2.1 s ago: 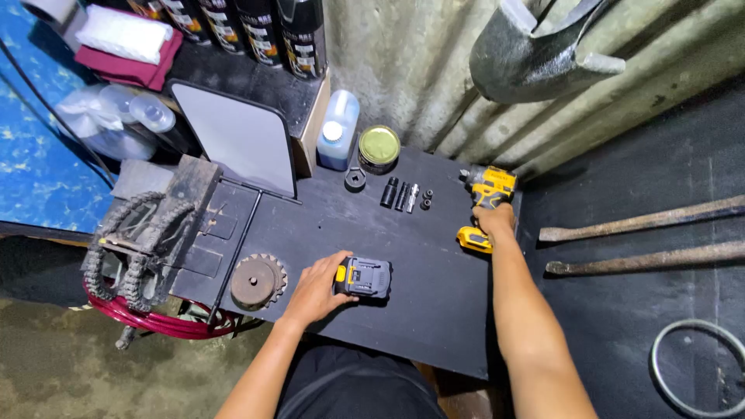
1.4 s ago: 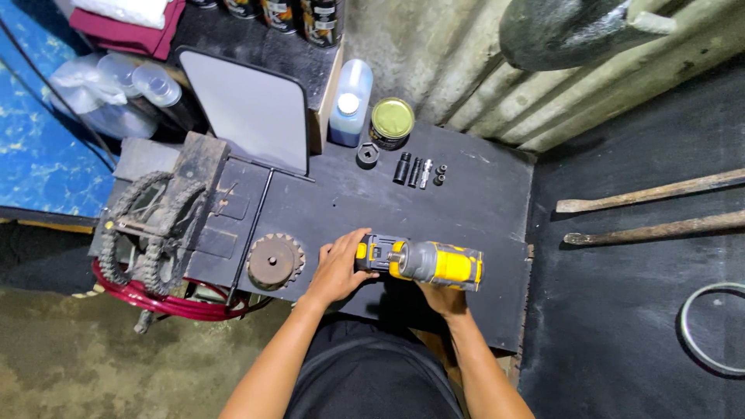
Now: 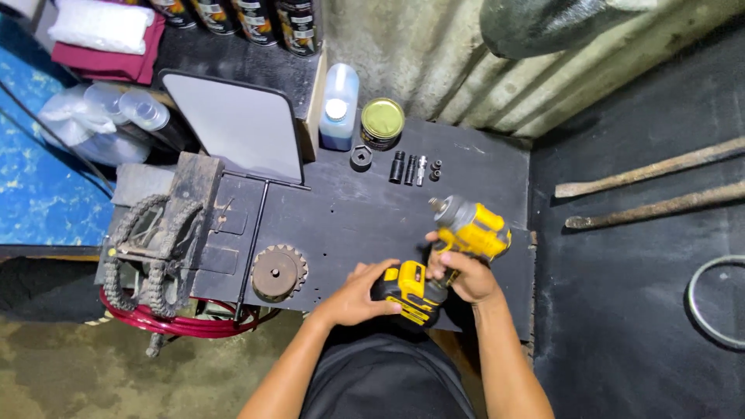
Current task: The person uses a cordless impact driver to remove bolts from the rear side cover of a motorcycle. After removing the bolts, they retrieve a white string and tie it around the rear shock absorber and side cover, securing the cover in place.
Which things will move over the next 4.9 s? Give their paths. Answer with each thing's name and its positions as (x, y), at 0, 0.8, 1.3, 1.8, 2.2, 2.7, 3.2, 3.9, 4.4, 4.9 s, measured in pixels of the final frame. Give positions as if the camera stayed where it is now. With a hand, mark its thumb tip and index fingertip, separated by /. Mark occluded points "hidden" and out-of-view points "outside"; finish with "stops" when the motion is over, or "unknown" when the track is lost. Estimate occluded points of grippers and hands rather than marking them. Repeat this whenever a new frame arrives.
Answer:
yellow cordless impact driver: (466, 236) (476, 220) (461, 218) (463, 198) stops
black and yellow battery pack: (407, 298) (435, 311) stops
short dark socket: (434, 176) (434, 176) (434, 176) (434, 176) hidden hidden hidden (373, 262) (368, 260) (367, 257)
short dark socket: (436, 165) (436, 165) (436, 165) (436, 165) hidden hidden hidden (376, 254) (369, 253) (368, 249)
left hand: (396, 312)/(396, 262) (434, 318)/(414, 284) (437, 342)/(426, 271) (445, 338)/(427, 267) (428, 284)/(412, 255) (409, 265)/(399, 247) (375, 211)/(392, 215) (371, 236)/(383, 241) (364, 236)/(374, 238) (362, 227)/(374, 228)
right hand: (444, 257)/(431, 241) (442, 237)/(440, 242) (433, 234)/(432, 246) (465, 198)/(479, 206) (426, 171)/(444, 154) (434, 164)/(438, 156) (388, 227)/(384, 211) (385, 170)/(422, 155) (398, 170)/(412, 152) (391, 185)/(400, 168)

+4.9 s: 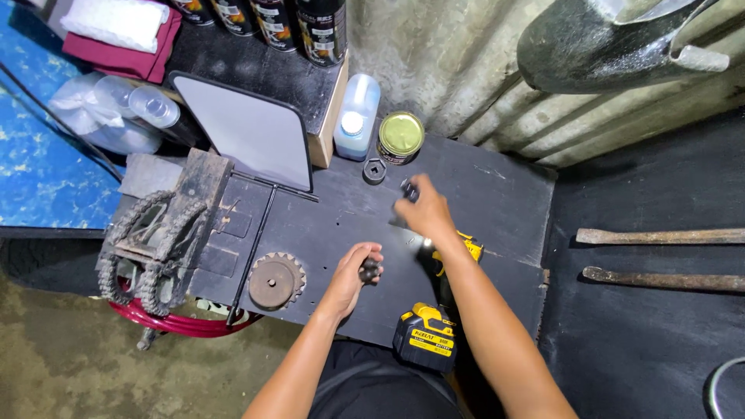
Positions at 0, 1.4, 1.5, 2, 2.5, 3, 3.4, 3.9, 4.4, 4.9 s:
yellow cordless impact driver: (466, 249) (443, 278) (442, 279) (428, 306) outside outside outside outside outside outside
black and yellow battery pack: (426, 339) (425, 346) (423, 347) (425, 387) outside outside outside outside outside outside
large black deep socket: (409, 190) (311, 359) (303, 373) outside outside outside outside outside outside outside
left hand: (365, 248)/(377, 248) (326, 324)/(337, 321) (317, 335)/(329, 331) (287, 416)/(292, 408) outside outside outside outside outside outside
right hand: (401, 206)/(413, 188) (436, 286)/(441, 284) (436, 287)/(439, 281) (429, 310)/(430, 303) outside/(317, 414) outside outside outside outside outside

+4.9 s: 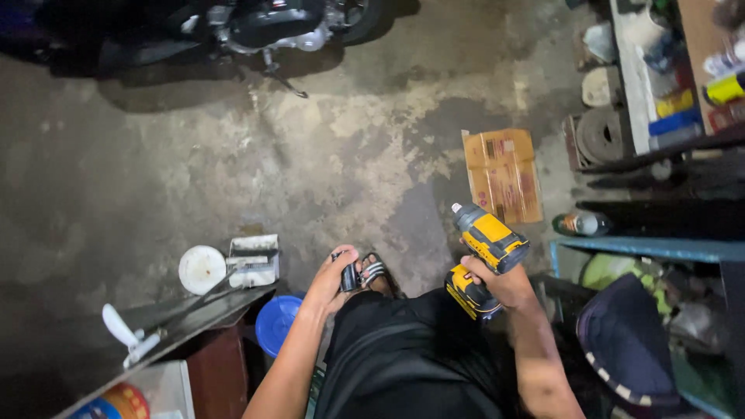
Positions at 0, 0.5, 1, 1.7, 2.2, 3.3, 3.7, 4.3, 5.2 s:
yellow cordless impact driver: (489, 241) (550, 289) (649, 391) outside outside (353, 187) (335, 83) (358, 112) (377, 143)
black and yellow battery pack: (471, 293) (530, 335) outside outside outside (358, 233) (315, 121) (310, 133) (342, 149)
dark oval cloth mat with purple trim: (626, 341) (626, 341) (626, 341) (631, 340) (676, 346) (311, 192) (277, 113) (300, 108) (331, 136)
large black deep socket: (348, 277) (411, 271) (537, 309) (587, 321) (634, 335) (295, 210) (238, 140) hidden hidden
left hand: (353, 252)/(354, 249) (427, 254)/(431, 256) (561, 305)/(558, 308) (606, 318)/(597, 318) (655, 351)/(647, 328) (308, 207)/(304, 183) (248, 134)/(239, 122) (237, 112)/(238, 106) (324, 107)/(326, 104)
right hand: (463, 262)/(462, 245) (522, 301)/(526, 296) (620, 396)/(628, 384) outside outside (343, 212)/(349, 200) (319, 101)/(325, 92) (338, 118)/(342, 124) (368, 143)/(368, 143)

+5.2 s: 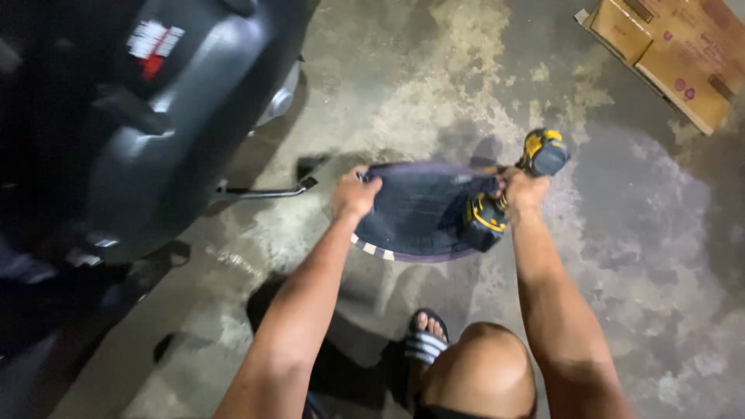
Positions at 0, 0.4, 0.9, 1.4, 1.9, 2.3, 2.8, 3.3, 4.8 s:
yellow cordless impact driver: (539, 158) (524, 154) (467, 165) stops
black and yellow battery pack: (482, 221) (482, 230) (459, 239) stops
dark oval cloth mat with purple trim: (421, 212) (423, 183) stops
large black deep socket: hidden (377, 190) (397, 193) (415, 196) stops
left hand: (379, 182)/(368, 172) (388, 190)/(378, 187) (427, 183)/(413, 178) (407, 196)/(396, 178) (385, 221)/(372, 193) (307, 230)/(311, 226) (148, 277)/(132, 245) (300, 238)/(308, 228) (355, 249)/(358, 245)
right hand: (507, 170)/(509, 170) (504, 175)/(511, 163) (446, 188)/(486, 166) (447, 191)/(487, 169) (422, 227)/(425, 210) (332, 208)/(325, 206) (353, 204)/(346, 203) (394, 223)/(392, 222) (401, 204)/(401, 187)

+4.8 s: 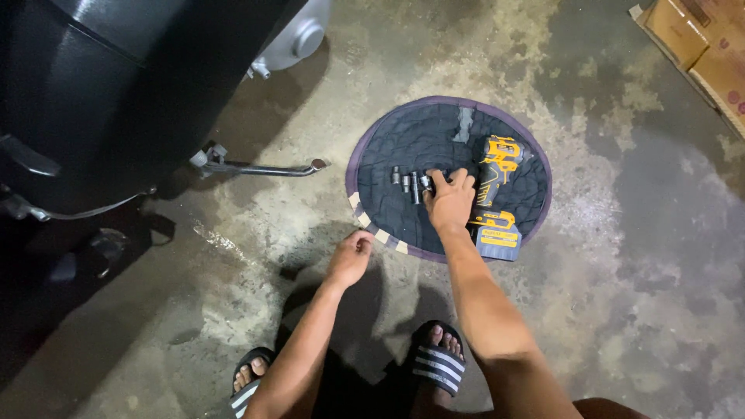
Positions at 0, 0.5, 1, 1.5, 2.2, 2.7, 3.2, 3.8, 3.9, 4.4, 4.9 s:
yellow cordless impact driver: (498, 161) (498, 161) (498, 161) (498, 161) (498, 161) (498, 161) (498, 161) (498, 161) (498, 161) (496, 163) (498, 176)
black and yellow battery pack: (496, 237) (496, 237) (496, 237) (496, 237) (496, 237) (496, 237) (496, 237) (496, 237) (496, 237) (473, 239) (450, 250)
chrome socket extension: (426, 183) (407, 205) (389, 228) (371, 249) (318, 207) (305, 219) (293, 233) (317, 221) (326, 225) (360, 240) (356, 220)
short dark socket: (406, 183) (406, 183) (406, 183) (406, 183) (349, 236) (329, 256) (313, 275) hidden hidden hidden hidden
left hand: (367, 243)/(370, 239) (371, 240)/(378, 238) (378, 241)/(386, 237) (367, 242)/(371, 237) (281, 172)/(293, 187) (239, 193)/(244, 168) (249, 213)/(263, 205) (279, 196)/(313, 214) (300, 204)/(325, 223) (355, 246)/(364, 250) (333, 229)/(345, 219)
right hand: (425, 195)/(427, 176) (425, 197)/(429, 187) (414, 222)/(425, 205) (394, 194)/(407, 176) (342, 246)/(337, 242) (299, 268)/(307, 250) (283, 287)/(295, 274) (331, 251)/(332, 249) (397, 212)/(390, 211) (471, 183)/(507, 180) (462, 193)/(464, 185)

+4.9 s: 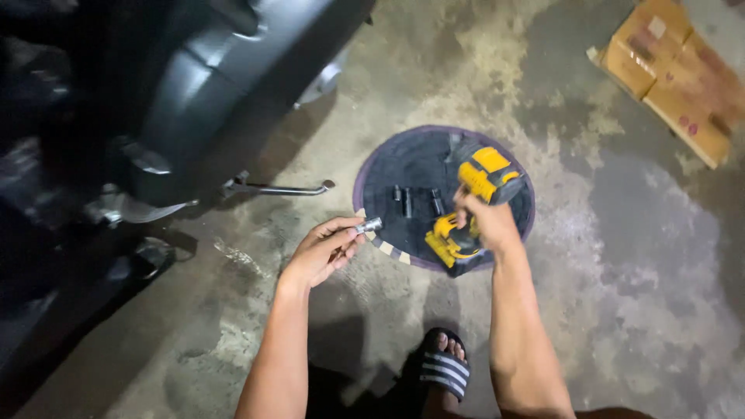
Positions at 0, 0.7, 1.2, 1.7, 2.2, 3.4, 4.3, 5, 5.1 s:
yellow cordless impact driver: (488, 183) (388, 283) (371, 287) (356, 295) (348, 305) (345, 298) (314, 273) (274, 245) (271, 248)
black and yellow battery pack: (452, 244) (333, 357) (313, 380) (313, 354) (318, 332) (313, 318) (290, 309) (249, 296) (247, 298)
chrome socket extension: (368, 226) (293, 252) (258, 259) (262, 271) (257, 274) (270, 264) (224, 236) (193, 202) (191, 204)
short dark socket: hidden (240, 244) (190, 252) hidden hidden hidden hidden (162, 180) (161, 182)
left hand: (352, 229)/(361, 222) (282, 236)/(275, 250) (226, 231)/(216, 247) (160, 211)/(188, 247) (167, 206)/(189, 242) (200, 211)/(216, 227) (157, 241)/(201, 240) (155, 210)/(187, 200) (151, 211)/(184, 198)
right hand: (459, 197)/(460, 191) (359, 332)/(343, 303) (335, 334)/(317, 313) (320, 324)/(311, 305) (327, 332)/(323, 321) (323, 319)/(319, 311) (299, 293)/(291, 283) (256, 268)/(254, 261) (252, 271)/(252, 264)

